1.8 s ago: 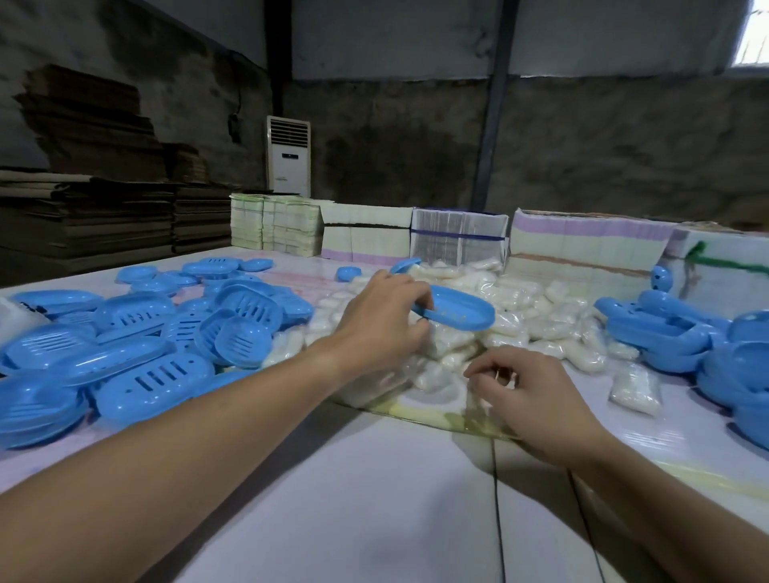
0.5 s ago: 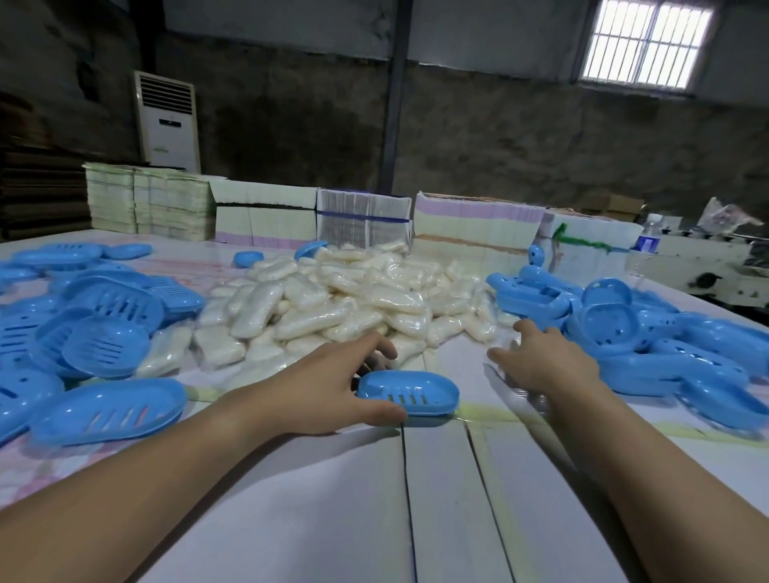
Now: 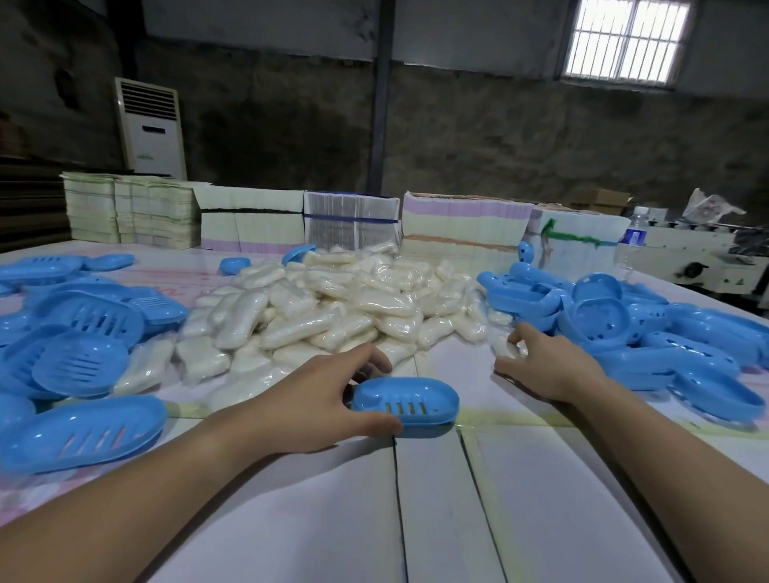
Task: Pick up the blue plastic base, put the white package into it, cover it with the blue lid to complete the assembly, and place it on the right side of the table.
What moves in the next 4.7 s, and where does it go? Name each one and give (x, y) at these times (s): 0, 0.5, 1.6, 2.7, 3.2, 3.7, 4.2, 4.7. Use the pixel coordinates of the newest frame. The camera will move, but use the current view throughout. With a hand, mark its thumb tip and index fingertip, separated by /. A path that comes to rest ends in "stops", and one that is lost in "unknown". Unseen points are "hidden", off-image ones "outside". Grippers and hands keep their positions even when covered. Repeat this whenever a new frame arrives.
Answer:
white wrapped soap bar: (509, 349) (456, 335) (402, 397) (411, 398) (415, 398) (413, 398) (410, 399) (406, 399)
blue lid with heart holes: (597, 323) (597, 323) (597, 323) (603, 318) (586, 308) (478, 306) (417, 353) (407, 378)
left hand: (401, 424)/(394, 376) (401, 428)/(392, 367) (402, 428)/(391, 386) (401, 425)/(396, 383) (402, 428)/(398, 383) (403, 430)/(393, 355) (405, 424)/(390, 321) (400, 423)/(393, 343)
right hand: (492, 358)/(511, 339) (467, 332)/(467, 330) (425, 395)/(421, 376) (554, 337)/(562, 335) (550, 329)/(540, 314) (483, 314)/(478, 294) (455, 335)/(431, 308) (418, 397)/(399, 334)

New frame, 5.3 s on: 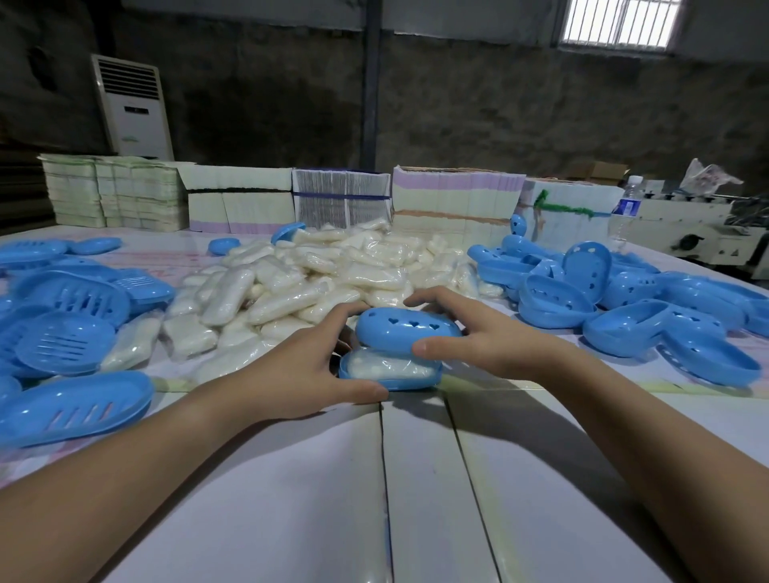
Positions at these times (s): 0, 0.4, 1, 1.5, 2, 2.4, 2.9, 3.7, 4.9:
blue slotted soap dish base: (392, 380) (390, 381) (381, 376) (379, 369) (373, 331) (373, 331) (366, 314) (374, 320) hidden
white wrapped soap bar: (387, 367) (369, 369) hidden hidden hidden hidden hidden hidden hidden
blue lid with heart holes: (407, 332) (393, 346) (389, 353) (385, 349) (383, 322) (381, 325) (377, 306) (380, 314) hidden
left hand: (388, 393)/(382, 309) (388, 391)/(376, 307) (386, 389)/(375, 313) (382, 379)/(370, 310) (387, 332)/(359, 291) (371, 329)/(370, 307) (367, 302)/(364, 278) (375, 313)/(373, 278) unknown
right hand: (411, 348)/(399, 306) (396, 364)/(386, 315) (392, 375)/(380, 321) (390, 366)/(377, 319) (391, 338)/(383, 297) (383, 340)/(379, 298) (374, 323)/(379, 282) (374, 341)/(379, 265) unknown

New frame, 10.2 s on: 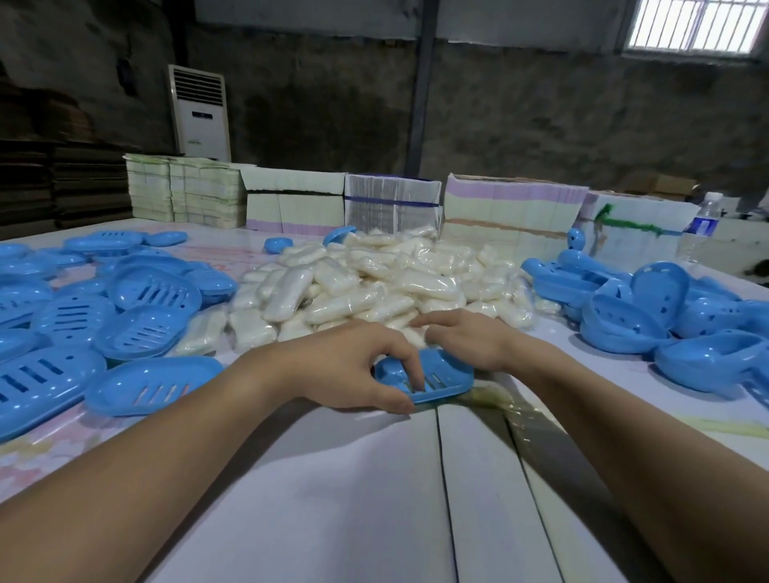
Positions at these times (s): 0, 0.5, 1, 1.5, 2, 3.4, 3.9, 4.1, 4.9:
blue slotted soap dish base: (424, 375) (442, 380) (449, 384) (441, 376) (444, 382) (442, 389) (451, 388) (456, 390) (459, 388)
white wrapped soap bar: (415, 335) (457, 333) (471, 329) (482, 312) (434, 358) (444, 373) (456, 373) (463, 375) (472, 373)
blue lid with heart holes: (621, 326) (621, 326) (621, 326) (621, 326) (621, 326) (621, 326) (621, 326) (621, 313) (572, 282)
left hand: (417, 403)/(425, 386) (425, 410)/(434, 388) (423, 408)/(443, 367) (424, 403)/(431, 337) (428, 406)/(427, 331) (423, 398)/(430, 343) (424, 395)/(440, 339) stops
right hand: (423, 331)/(407, 323) (437, 338)/(432, 335) (468, 350)/(474, 314) (490, 299)/(496, 282) (450, 349)/(448, 328) (465, 373)/(462, 356) (550, 315)/(547, 293) (577, 331)/(583, 307) (542, 299)/(531, 280)

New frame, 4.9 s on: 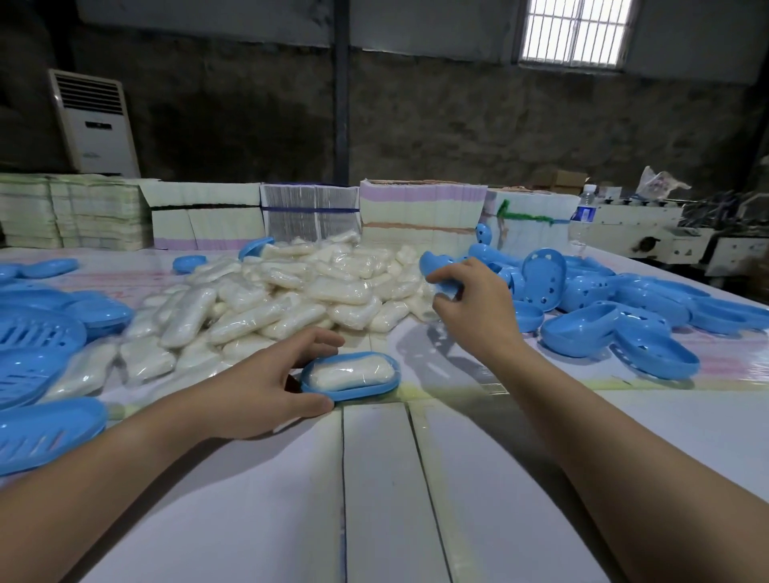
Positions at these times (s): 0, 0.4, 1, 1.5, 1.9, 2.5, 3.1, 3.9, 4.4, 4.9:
blue slotted soap dish base: (351, 388) (352, 388) (351, 390) (347, 389) (342, 358) (332, 353) (332, 352) (404, 305) hidden hidden
blue lid with heart holes: (447, 275) (367, 328) (344, 367) (337, 368) (337, 351) (323, 349) (325, 349) (412, 299) hidden hidden
left hand: (329, 400)/(344, 345) (334, 402)/(333, 316) (348, 391)/(345, 336) (337, 403)/(338, 333) (326, 364)/(322, 322) (330, 355)/(339, 328) (333, 357)/(342, 318) (338, 356)/(350, 322) unknown
right hand: (439, 292)/(428, 276) (402, 306)/(399, 295) (371, 333)/(370, 335) (349, 384)/(344, 329) (345, 352)/(347, 324) (336, 343)/(339, 317) (327, 357)/(333, 309) (399, 301)/(411, 258) unknown

